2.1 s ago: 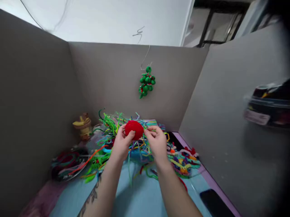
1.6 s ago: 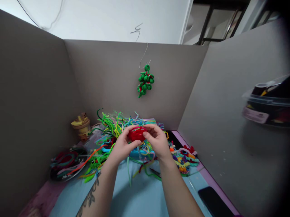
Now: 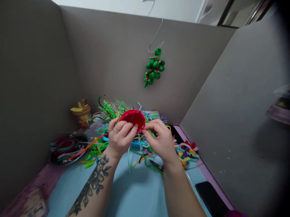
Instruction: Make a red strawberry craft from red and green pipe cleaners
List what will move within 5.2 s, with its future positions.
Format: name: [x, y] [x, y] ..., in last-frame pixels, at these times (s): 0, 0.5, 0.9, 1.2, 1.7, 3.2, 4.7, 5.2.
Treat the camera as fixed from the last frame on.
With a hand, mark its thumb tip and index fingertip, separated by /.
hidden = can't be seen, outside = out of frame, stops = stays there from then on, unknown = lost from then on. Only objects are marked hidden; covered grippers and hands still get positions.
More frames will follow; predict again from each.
red pipe cleaner strawberry craft: [133, 121] [134, 121] [135, 121] [135, 121] [137, 126] [140, 131] [139, 128] [138, 127]
left hand: [134, 129]/[140, 130] [136, 127]/[139, 128] [137, 127]/[139, 128] [137, 128]/[140, 128] [137, 133]/[139, 135] [140, 134]/[145, 128] [136, 128]/[138, 120] [138, 130]/[139, 120]
right hand: [145, 130]/[144, 131] [147, 131]/[145, 134] [146, 131]/[145, 133] [145, 129]/[142, 128] [144, 135]/[143, 137] [147, 127]/[147, 129] [143, 126]/[144, 119] [144, 127]/[141, 123]

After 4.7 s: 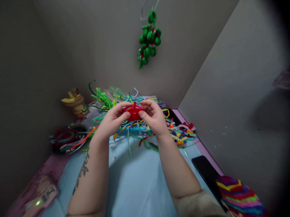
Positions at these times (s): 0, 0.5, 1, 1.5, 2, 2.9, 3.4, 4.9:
red pipe cleaner strawberry craft: [134, 113] [133, 112] [134, 114] [133, 112] [135, 118] [133, 110] [130, 112] [132, 104]
left hand: [131, 113]/[133, 105] [133, 114]/[133, 105] [134, 116]/[133, 109] [134, 117]/[134, 111] [135, 122]/[138, 119] [131, 113]/[130, 107] [131, 113]/[130, 107] [134, 115]/[137, 119]
right hand: [138, 110]/[139, 103] [139, 111]/[136, 107] [140, 112]/[138, 102] [140, 113]/[133, 106] [142, 118]/[135, 118] [144, 106]/[143, 112] [142, 108]/[140, 106] [142, 115]/[141, 117]

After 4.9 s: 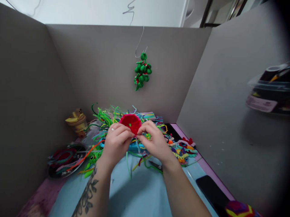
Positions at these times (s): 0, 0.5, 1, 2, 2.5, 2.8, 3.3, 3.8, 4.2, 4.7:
red pipe cleaner strawberry craft: [130, 124] [132, 136] [133, 133] [134, 136] [133, 135] [135, 132] [132, 131] [132, 126] stops
left hand: [132, 134]/[135, 138] [131, 137]/[128, 127] [134, 138]/[131, 126] [137, 138]/[133, 134] [136, 140]/[134, 130] [132, 135]/[132, 127] [133, 138]/[136, 135] [132, 137]/[138, 141] [131, 136]/[136, 139] [133, 136]/[136, 139]
right hand: [139, 135]/[138, 137] [137, 136]/[137, 126] [134, 135]/[136, 128] [137, 134]/[132, 128] [140, 132]/[140, 137] [142, 127]/[142, 126] [141, 132]/[139, 133] [140, 135]/[138, 136] stops

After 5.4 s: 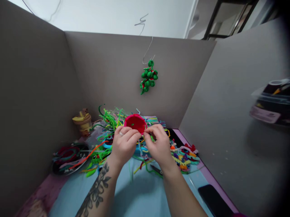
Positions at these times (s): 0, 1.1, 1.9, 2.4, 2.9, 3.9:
red pipe cleaner strawberry craft: [135, 124] [137, 140] [140, 138] [139, 142] [140, 136] [138, 140]
left hand: [138, 136]/[142, 136] [144, 143]/[143, 143] [142, 136]/[138, 129] [145, 143]/[142, 133] [139, 132]/[138, 126] [141, 136]/[138, 128]
right hand: [147, 133]/[145, 134] [145, 135]/[145, 140] [148, 132]/[145, 133] [145, 136]/[145, 140] [143, 134]/[142, 127] [148, 132]/[140, 132]

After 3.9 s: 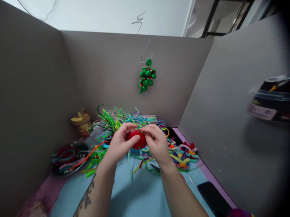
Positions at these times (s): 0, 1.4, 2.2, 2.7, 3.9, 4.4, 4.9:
red pipe cleaner strawberry craft: [137, 139] [138, 138] [136, 134] [137, 133] [138, 133] [138, 134] [138, 137]
left hand: [139, 135]/[137, 128] [137, 130]/[134, 136] [136, 140]/[135, 140] [137, 139]/[137, 141] [137, 135]/[137, 135] [136, 134]/[136, 135] [137, 131]/[135, 135]
right hand: [147, 131]/[139, 131] [142, 132]/[143, 137] [139, 139]/[138, 139] [139, 140]/[141, 142] [144, 131]/[142, 134] [143, 133]/[142, 135] [141, 132]/[140, 134]

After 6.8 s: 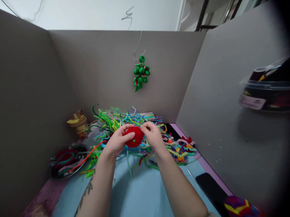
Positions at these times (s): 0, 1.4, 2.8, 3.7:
red pipe cleaner strawberry craft: [134, 137] [136, 131] [137, 132] [134, 136]
left hand: [136, 134]/[135, 127] [134, 128]/[135, 130] [134, 129]/[133, 129] [134, 132]/[133, 128]
right hand: [141, 126]/[142, 131] [151, 119]/[151, 123] [138, 125]/[136, 126] [138, 129]/[134, 126]

